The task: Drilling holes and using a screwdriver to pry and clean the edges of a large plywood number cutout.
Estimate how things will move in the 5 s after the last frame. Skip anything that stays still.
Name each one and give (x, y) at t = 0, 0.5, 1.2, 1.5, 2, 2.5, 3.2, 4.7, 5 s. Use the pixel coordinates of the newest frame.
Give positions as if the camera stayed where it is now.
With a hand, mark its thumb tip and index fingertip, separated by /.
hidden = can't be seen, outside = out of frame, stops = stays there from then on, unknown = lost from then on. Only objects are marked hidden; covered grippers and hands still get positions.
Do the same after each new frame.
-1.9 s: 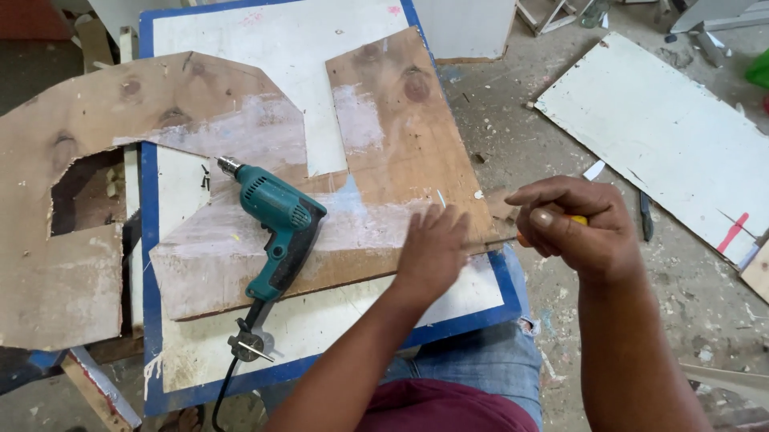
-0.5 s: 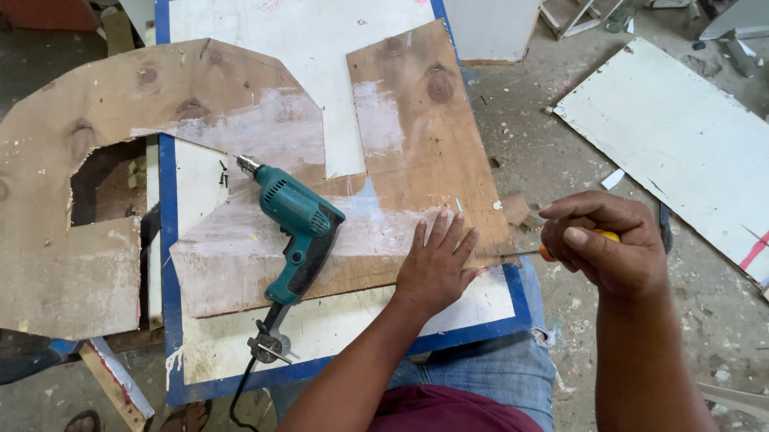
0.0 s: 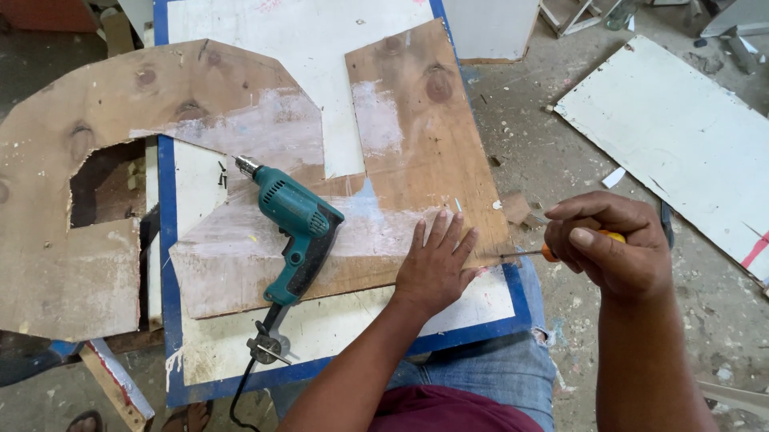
right hand: (579, 236)/(552, 214) (578, 241)/(551, 215) (584, 239)/(558, 213) (586, 241)/(560, 215) (588, 242)/(559, 215) (587, 241)/(561, 215) (588, 244)/(563, 217) (614, 176)/(612, 177) (588, 177)/(585, 186)

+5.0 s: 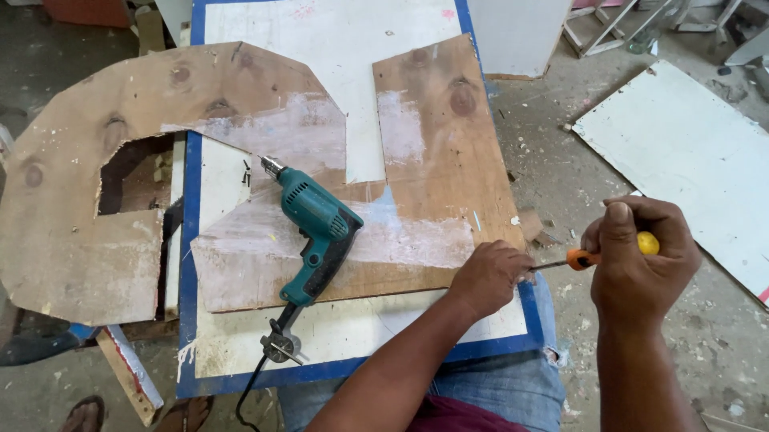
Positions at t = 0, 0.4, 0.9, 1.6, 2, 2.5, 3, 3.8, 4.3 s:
orange-handled screwdriver: (582, 259) (580, 259) (580, 260) (581, 260) (582, 261) (594, 249) (583, 244) (566, 261) (560, 265)
right hand: (615, 199)/(611, 208) (613, 203)/(609, 211) (614, 202)/(612, 214) (613, 203)/(613, 215) (616, 204)/(614, 215) (625, 195)/(641, 179) (592, 194)/(586, 184) (622, 206)/(598, 208) (600, 216)/(586, 221)

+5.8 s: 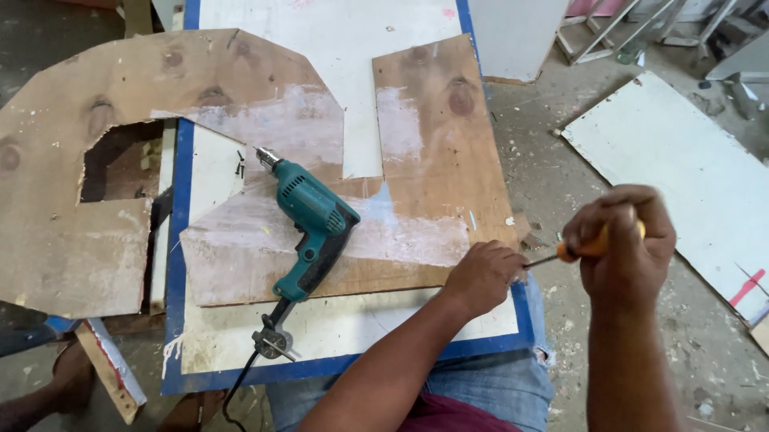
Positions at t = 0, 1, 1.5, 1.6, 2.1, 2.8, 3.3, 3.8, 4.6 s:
orange-handled screwdriver: (574, 250) (577, 260) (576, 267) (577, 256) (572, 258) (574, 251) (571, 250) (575, 256) (582, 258)
right hand: (611, 229)/(584, 207) (593, 260)/(614, 217) (574, 267)/(574, 264) (574, 260)/(585, 243) (560, 262)/(581, 253) (597, 227)/(611, 180) (592, 221)/(615, 199) (590, 232)/(623, 192) (577, 263)/(595, 224)

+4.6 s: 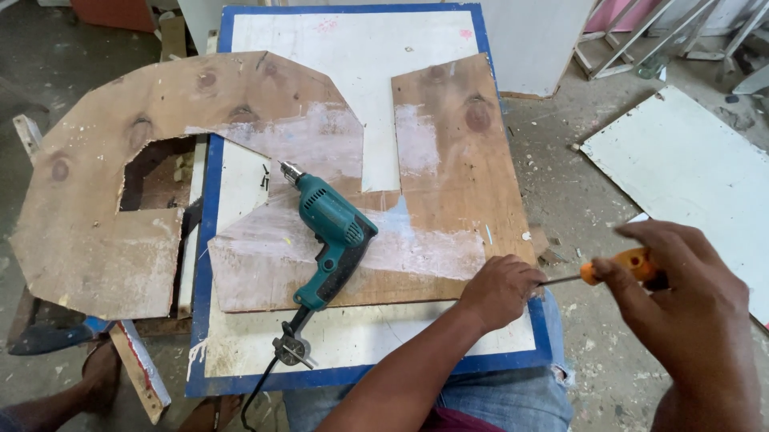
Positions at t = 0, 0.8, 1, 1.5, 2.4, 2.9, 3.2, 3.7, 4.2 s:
orange-handled screwdriver: (597, 271) (594, 269) (596, 271) (590, 273) (598, 273) (603, 278) (597, 274) (601, 276) (650, 286)
right hand: (592, 276)/(610, 238) (611, 270)/(614, 226) (614, 253)/(637, 212) (613, 282)/(615, 225) (600, 265)/(623, 236) (613, 251)/(633, 237) (618, 282)/(625, 228) (598, 262)/(636, 228) (701, 275)/(696, 269)

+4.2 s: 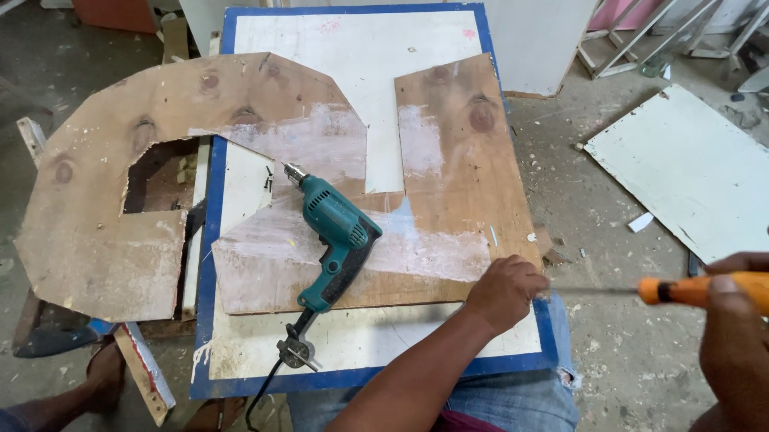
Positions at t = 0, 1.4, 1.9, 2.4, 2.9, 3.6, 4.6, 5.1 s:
orange-handled screwdriver: (663, 290) (577, 342) (581, 343) (580, 343) (571, 320) (566, 318) (568, 307) (568, 314)
teal electric drill: (339, 228) (339, 228) (339, 228) (339, 228) (332, 227) (299, 231) (180, 237) (178, 244)
left hand: (529, 290)/(549, 286) (549, 277)/(552, 290) (551, 278)/(552, 277) (542, 269)/(535, 273) (336, 257)/(315, 242) (315, 283)/(281, 257) (173, 292)/(157, 246) (239, 303)/(229, 291)
right hand: (716, 280)/(712, 274) (547, 311)/(555, 271) (554, 313)/(559, 275) (545, 310)/(558, 275) (539, 300)/(542, 281) (537, 302)/(544, 282) (542, 289)/(554, 268) (537, 300)/(552, 260)

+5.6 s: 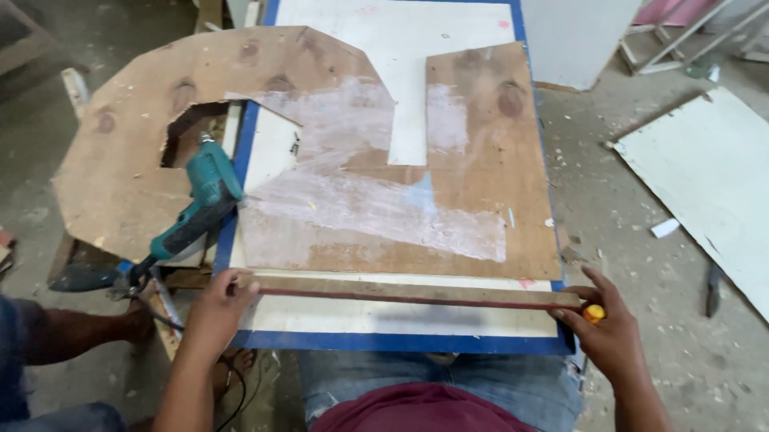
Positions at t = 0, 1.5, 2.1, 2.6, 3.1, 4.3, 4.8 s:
orange-handled screwdriver: (590, 332) (584, 303) stops
long red-edged wooden strip: (408, 294) (405, 266) stops
left hand: (259, 283)/(255, 281) (249, 256)/(242, 250) (253, 254)/(241, 251) (254, 254)/(240, 252) (252, 264)/(244, 247) (246, 258)/(240, 248) (244, 258)/(239, 251)
right hand: (558, 314)/(587, 267) (550, 281)/(561, 262) (551, 284)/(569, 258) stops

